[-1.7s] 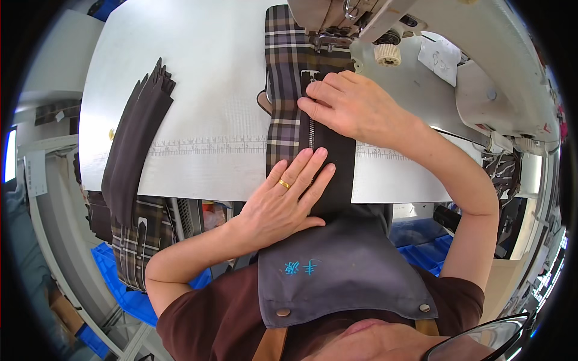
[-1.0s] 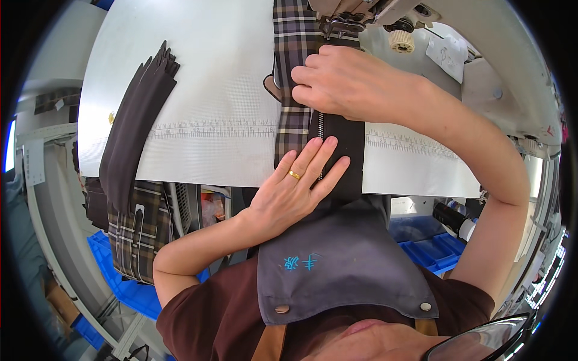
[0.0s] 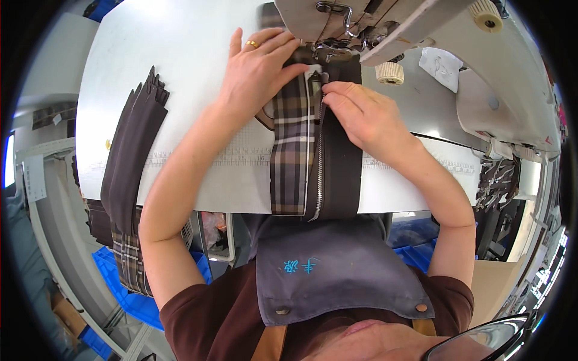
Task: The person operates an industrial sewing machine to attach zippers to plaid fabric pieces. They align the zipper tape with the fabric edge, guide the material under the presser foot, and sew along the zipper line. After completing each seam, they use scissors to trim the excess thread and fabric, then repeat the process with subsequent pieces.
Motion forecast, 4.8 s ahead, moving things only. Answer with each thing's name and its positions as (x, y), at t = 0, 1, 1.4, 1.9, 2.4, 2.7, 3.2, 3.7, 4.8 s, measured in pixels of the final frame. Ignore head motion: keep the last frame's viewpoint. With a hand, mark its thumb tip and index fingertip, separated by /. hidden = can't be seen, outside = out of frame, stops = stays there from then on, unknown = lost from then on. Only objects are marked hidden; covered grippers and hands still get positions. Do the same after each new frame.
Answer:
plaid fabric panel with zipper: (315, 140) (315, 137) (316, 140) (317, 138) (317, 136) (317, 137) (318, 141) (326, 133) (318, 139)
dark brown fabric strip: (135, 149) (135, 149) (135, 149) (135, 149) (135, 149) (135, 149) (135, 149) (128, 151) (244, 192)
left hand: (295, 66)/(293, 45) (302, 88)/(307, 69) (302, 92)/(308, 75) (307, 93)/(312, 74) (302, 165)/(306, 152) (302, 99)/(311, 80) (307, 93)/(314, 77) (148, 136)/(127, 123) (211, 216)/(246, 182)
right hand: (338, 110)/(330, 98) (338, 94)/(330, 82) (338, 100)/(331, 86) (335, 100)/(331, 84) (325, 112)/(322, 90) (324, 113)/(320, 89) (331, 113)/(323, 88) (337, 105)/(328, 83) (326, 109)/(321, 89)

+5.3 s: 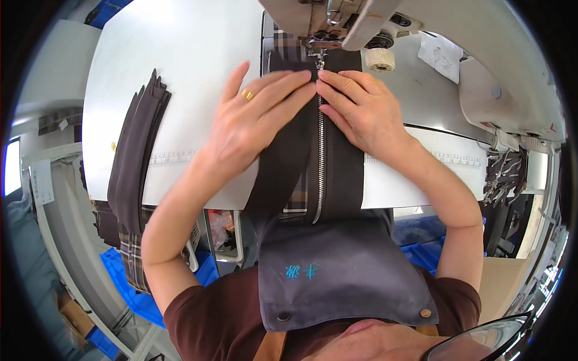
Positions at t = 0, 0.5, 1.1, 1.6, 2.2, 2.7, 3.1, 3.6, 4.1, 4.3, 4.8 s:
left hand: (280, 109)/(306, 85) (293, 90)/(314, 71) (289, 87)/(308, 73) (290, 87)/(309, 72) (276, 107)/(319, 80) (271, 97)/(319, 71) (270, 98)/(318, 72) (281, 101)/(314, 72) (288, 98)/(317, 71) (275, 96)/(317, 71) unknown

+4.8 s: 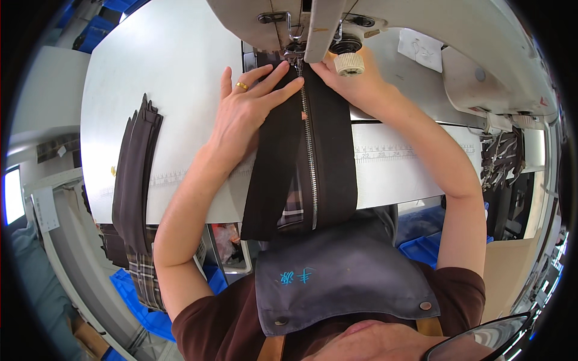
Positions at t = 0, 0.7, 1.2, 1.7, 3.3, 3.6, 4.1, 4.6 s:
plaid fabric panel with zipper: (309, 141) (310, 140) (309, 140) (309, 140) (309, 140) (311, 139) (310, 137) (310, 126)
right hand: (316, 65)/(318, 60) (316, 62)/(322, 60) (318, 61)/(325, 58) (319, 68)/(322, 58) (306, 73)/(310, 64) (305, 73)/(310, 65) (309, 68)/(309, 58) (323, 63)/(314, 49)

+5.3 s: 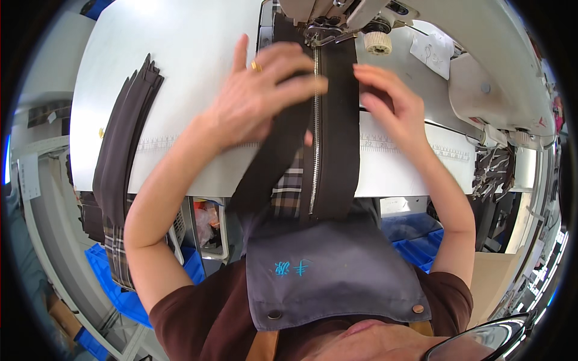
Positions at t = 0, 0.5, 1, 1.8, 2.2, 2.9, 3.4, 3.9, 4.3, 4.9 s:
plaid fabric panel with zipper: (315, 104) (314, 111) (314, 113) (316, 111) (316, 110) (316, 102) (314, 77) (314, 57) (311, 61) (312, 66)
dark brown fabric strip: (283, 122) (279, 118) (280, 118) (293, 117) (293, 116) (294, 108) (291, 84) (291, 53) (287, 42) (288, 31)
left hand: (299, 119)/(312, 92) (268, 175)/(294, 164) (267, 178)/(298, 165) (281, 179)/(302, 165) (291, 94)/(306, 77) (302, 97)/(304, 67) (295, 97)/(303, 73) (297, 91)/(307, 69) (294, 87)/(302, 70) (292, 72)/(298, 55)
right hand: (362, 108)/(357, 77) (331, 187)/(323, 153) (324, 185)/(316, 159) (326, 195)/(317, 173) (325, 198)/(313, 177) (325, 191)/(313, 164) (334, 171)/(314, 151) (336, 123)/(315, 106) (332, 90)/(312, 74) (357, 49)/(342, 53)

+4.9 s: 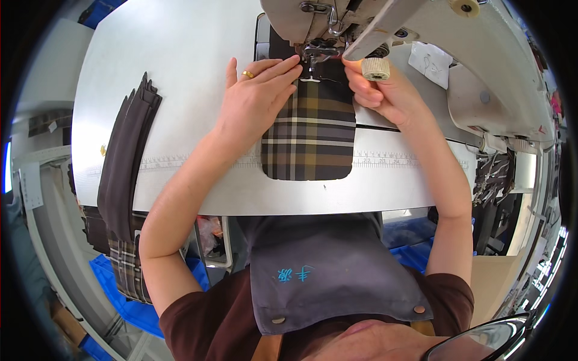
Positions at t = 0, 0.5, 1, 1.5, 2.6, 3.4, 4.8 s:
plaid fabric panel with zipper: (309, 83) (306, 86) (305, 88) (302, 87) (295, 78) (304, 87) (304, 85)
dark brown fabric strip: (283, 47) (279, 40) (277, 38) (276, 37) hidden (275, 36) (275, 32)
left hand: (289, 89)/(294, 72) (293, 77)/(298, 66) (295, 66)/(297, 61) (295, 66)/(296, 61) (291, 62)/(296, 58) (291, 67)/(294, 62) (295, 67)/(296, 62)
right hand: (353, 64)/(338, 68) (306, 78)/(308, 70) (315, 74)/(317, 69) (335, 103)/(337, 104) (288, 110)/(287, 99) (311, 126)/(305, 117) (310, 125)/(311, 115)

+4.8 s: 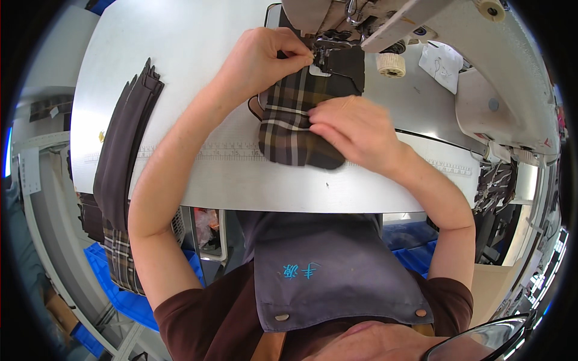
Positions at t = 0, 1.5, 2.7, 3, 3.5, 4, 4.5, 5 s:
plaid fabric panel with zipper: (314, 79) (319, 74) (315, 73) (312, 79) (283, 81) (239, 133) (252, 138) (243, 137)
dark brown fabric strip: (287, 22) hidden hidden hidden (217, 69) (210, 123) (213, 133) (211, 132)
thread snip scissors: hidden hidden hidden hidden hidden hidden (433, 166) (296, 168)
left hand: (306, 59)/(307, 55) (292, 61)/(309, 59) (287, 63)/(300, 59) (281, 56)/(283, 50) (256, 103)/(258, 104) (231, 196)/(234, 195) (249, 188)/(259, 189) (250, 190)/(256, 189)

